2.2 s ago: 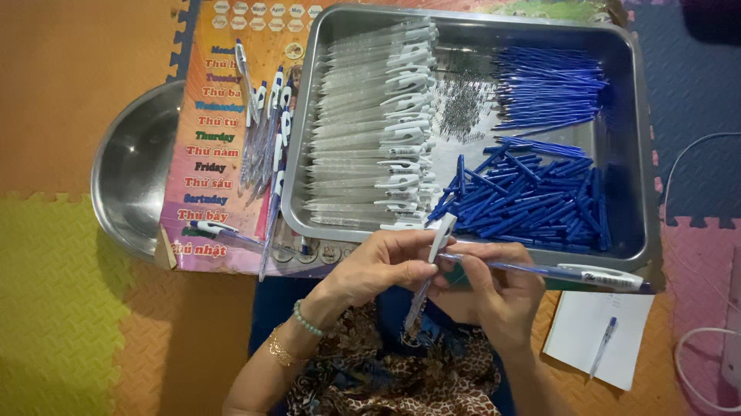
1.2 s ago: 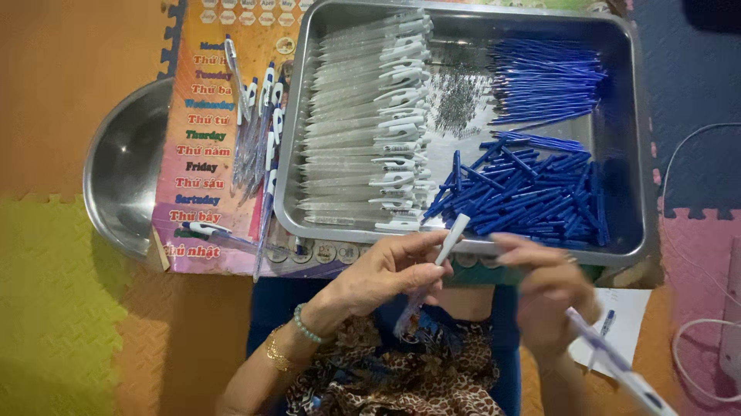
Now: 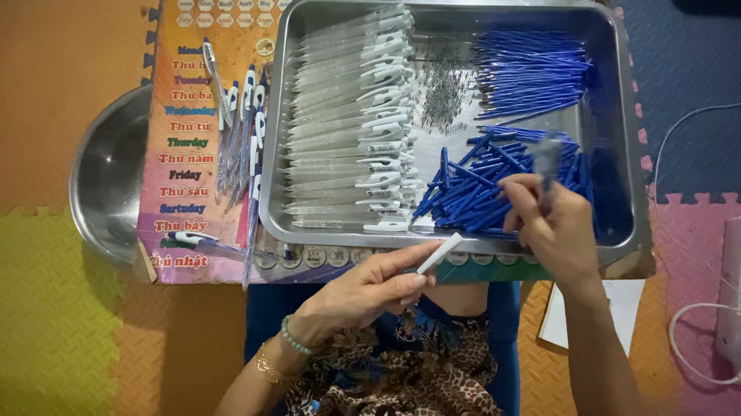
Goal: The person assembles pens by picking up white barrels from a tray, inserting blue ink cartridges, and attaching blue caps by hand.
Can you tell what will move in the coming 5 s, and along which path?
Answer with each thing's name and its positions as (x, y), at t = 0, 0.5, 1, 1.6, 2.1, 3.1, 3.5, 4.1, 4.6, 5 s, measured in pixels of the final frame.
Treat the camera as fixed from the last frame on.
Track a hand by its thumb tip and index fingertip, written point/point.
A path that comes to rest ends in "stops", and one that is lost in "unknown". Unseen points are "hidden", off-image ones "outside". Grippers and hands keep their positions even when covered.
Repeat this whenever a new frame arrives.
assembled blue and white pen: (546, 183) (527, 207) (503, 204) (582, 190) (606, 190) (577, 77) (497, 120) (510, 80) (490, 71) (527, 124)
clear pen barrel with white clip: (419, 272) (423, 262) (405, 241) (385, 217) (372, 217) (392, 178) (373, 151) (347, 115) (347, 107) hidden
thin blue ink refill: hidden hidden hidden (478, 211) (489, 215) (520, 124) hidden hidden hidden hidden
left hand: (420, 277)/(442, 238) (420, 263)/(441, 235) (443, 217)/(440, 228) (381, 229)/(416, 206) (374, 237)/(401, 207) (405, 183)/(405, 177) (433, 135)/(435, 140) (363, 119)/(368, 107) (352, 113)/(363, 99) (307, 123)/(309, 103)
right hand: (511, 187)/(503, 190) (488, 218)/(464, 218) (471, 205)/(458, 219) (526, 199)/(515, 210) (548, 200)/(536, 212) (535, 96)/(516, 109) (477, 123)/(460, 132) (473, 111)/(474, 100) (471, 93)/(467, 86) (521, 124)/(534, 137)

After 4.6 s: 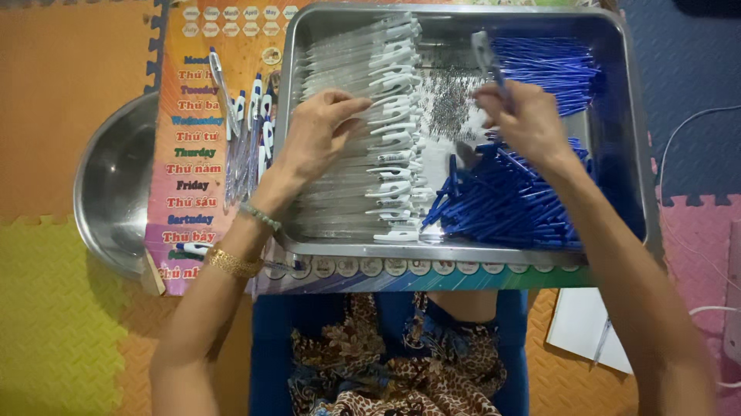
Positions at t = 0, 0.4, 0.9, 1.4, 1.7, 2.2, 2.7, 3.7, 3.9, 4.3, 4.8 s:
assembled blue and white pen: (497, 79) (533, 131) (532, 127) (502, 148) (485, 152) (491, 137) (604, 239) (495, 235) (526, 240) (534, 284) (524, 285)
clear pen barrel with white clip: (223, 92) (223, 92) (223, 92) (223, 92) (223, 92) (223, 92) (210, 86) (419, 282) (417, 282) (403, 273) (409, 280)
left hand: (358, 121)/(369, 107) (314, 133)/(317, 113) (283, 155)/(285, 135) (276, 156)/(278, 135) (264, 161)/(263, 140) (207, 162)/(203, 147) (223, 94)/(221, 104) (412, 277)/(435, 256) (416, 267)/(438, 246) (406, 256)/(432, 253) (413, 262)/(438, 253)
right hand: (477, 100)/(473, 93) (528, 131)/(541, 143) (532, 126)/(543, 140) (502, 151)/(496, 143) (490, 154)/(483, 147) (488, 148)/(481, 132) (563, 235)/(543, 222) (447, 247)/(432, 229) (493, 246)/(454, 226) (456, 272)/(467, 269) (450, 267)/(459, 265)

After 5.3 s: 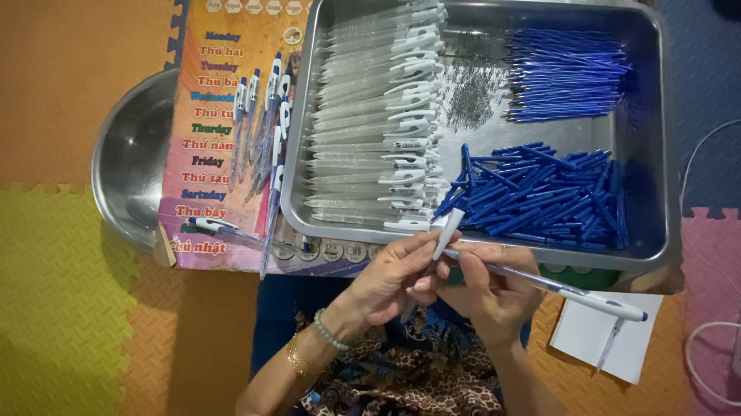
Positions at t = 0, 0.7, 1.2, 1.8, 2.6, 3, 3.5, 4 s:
assembled blue and white pen: (544, 283) (520, 334) (498, 347) (541, 256) (530, 184) (517, 233) (517, 228) (620, 222)
clear pen barrel with white clip: (431, 263) (434, 267) (439, 266) (450, 281) (439, 284) (447, 265) (453, 252) (432, 269)
left hand: (434, 249)/(458, 239) (437, 250)/(464, 246) (442, 254)/(464, 242) (459, 279)/(480, 282) (450, 281)/(475, 270) (438, 259)/(469, 244) (476, 269)/(446, 251) (444, 273)/(471, 245)
right hand: (468, 257)/(479, 254) (446, 289)/(467, 281) (463, 290)/(460, 263) (496, 251)/(480, 250) (511, 196)/(508, 203) (490, 254)/(464, 253) (486, 250)/(461, 245) (560, 225)/(547, 242)

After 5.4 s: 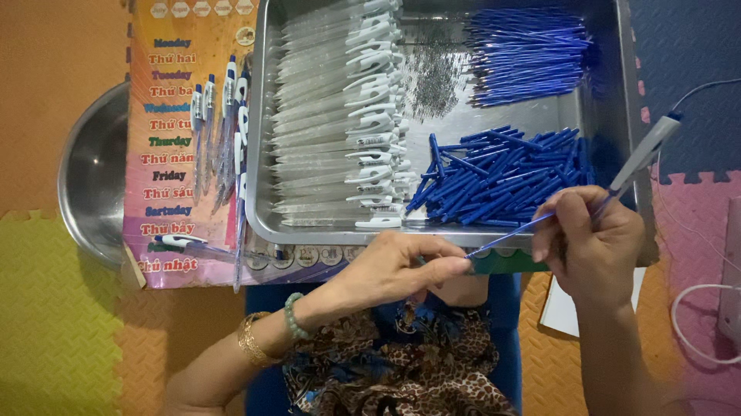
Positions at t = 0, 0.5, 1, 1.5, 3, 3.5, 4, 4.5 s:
assembled blue and white pen: (625, 176) (694, 128) (616, 34) (609, 39) (419, 310) (443, 314) (516, 293) (517, 286)
clear pen barrel with white clip: (423, 263) (409, 227) hidden hidden hidden hidden hidden hidden
clear pen barrel with white clip: (197, 139) (197, 139) (197, 139) (197, 139) (177, 162) (162, 152) (377, 285) (393, 296)
thin blue ink refill: (515, 232) (538, 187) (522, 97) (522, 98) hidden hidden hidden hidden
left hand: (461, 266)/(471, 268) (451, 229)/(460, 230) (420, 56)/(426, 79) (426, 36)/(429, 67) (186, 130)/(189, 128) (185, 137)/(195, 133) (387, 262)/(416, 242) (404, 264)/(436, 257)
right hand: (563, 193)/(550, 211) (631, 130)/(600, 170) (579, 49)/(574, 49) (578, 57)/(582, 42) (410, 314)/(434, 324) (427, 327)/(426, 331) (451, 280)/(459, 276) (454, 269)/(458, 271)

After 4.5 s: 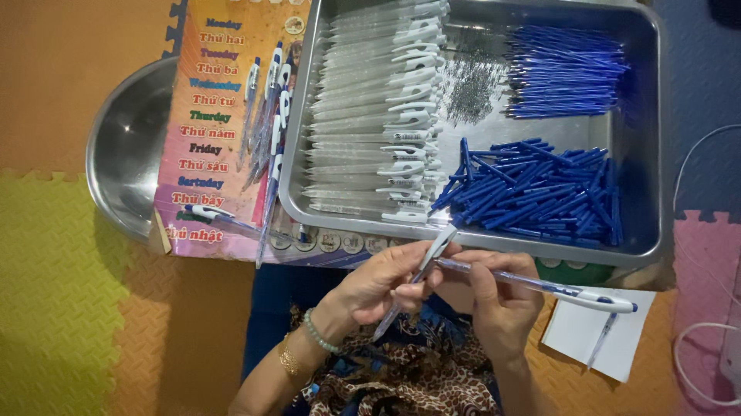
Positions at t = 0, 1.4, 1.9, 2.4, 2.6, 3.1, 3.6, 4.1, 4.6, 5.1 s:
assembled blue and white pen: (538, 285) (535, 249) (588, 217) (582, 187) (620, 214) (526, 207) (562, 210) (606, 201) (625, 199) (610, 198)
clear pen barrel with white clip: (415, 283) (438, 287) (437, 294) (431, 286) (430, 284) (430, 252) (430, 214) (404, 216) (389, 202) (454, 208)
blue plastic pen plunger: hidden (481, 258) (508, 255) hidden hidden hidden hidden hidden hidden hidden
thin blue ink refill: hidden hidden hidden hidden hidden hidden (489, 221) (494, 217) (504, 217) (508, 221)
left hand: (428, 254)/(458, 252) (450, 282)/(471, 289) (450, 292)/(472, 272) (445, 278)/(471, 269) (443, 289)/(466, 258) (466, 244)/(467, 229) (424, 228)/(439, 213) (409, 222)/(428, 210) (404, 223)/(424, 193) (458, 221)/(462, 215)
right hand: (477, 264)/(481, 266) (495, 254)/(472, 249) (555, 227)/(525, 254) (562, 198)/(557, 208) (573, 218)/(558, 224) (495, 212)/(491, 230) (513, 221)/(501, 213) (543, 213)/(534, 213) (560, 211)/(550, 213) (547, 215)/(538, 218)

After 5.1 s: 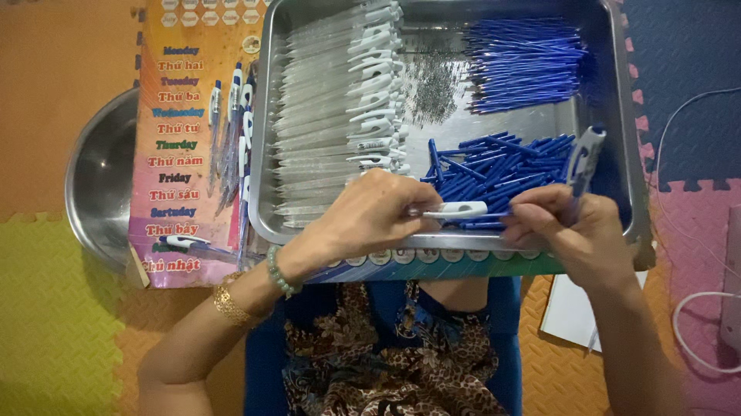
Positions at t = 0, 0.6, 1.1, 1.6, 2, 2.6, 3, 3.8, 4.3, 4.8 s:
assembled blue and white pen: (577, 185) (592, 69) (610, 69) (510, 291) (465, 297) (455, 305) (442, 305) (527, 327) (546, 293) (521, 287)
clear pen barrel with white clip: (423, 211) (397, 113) (377, 38) (343, 23) (344, 20) hidden hidden hidden hidden hidden
assembled blue and white pen: (214, 134) (214, 134) (214, 134) (214, 134) (214, 134) (214, 134) (213, 137) (225, 149) (393, 261) (402, 268)
thin blue ink refill: (480, 217) (519, 105) hidden hidden hidden hidden hidden hidden hidden hidden
left hand: (430, 223)/(434, 217) (427, 61)/(434, 83) (394, 45)/(398, 29) (337, 44)/(352, 19) (361, 37)/(368, 18) (385, 30)/outside (229, 117)/(214, 136) (245, 157)/(255, 123) (398, 240)/(433, 238) (412, 246)/(442, 244)
right hand: (518, 208)/(510, 211) (565, 84)/(551, 83) (586, 97)/(583, 70) (492, 296)/(473, 292) (447, 302)/(432, 310) (439, 305)/(438, 311) (473, 316)/(445, 305) (534, 325)/(464, 327) (466, 268)/(478, 265) (443, 263)/(450, 259)

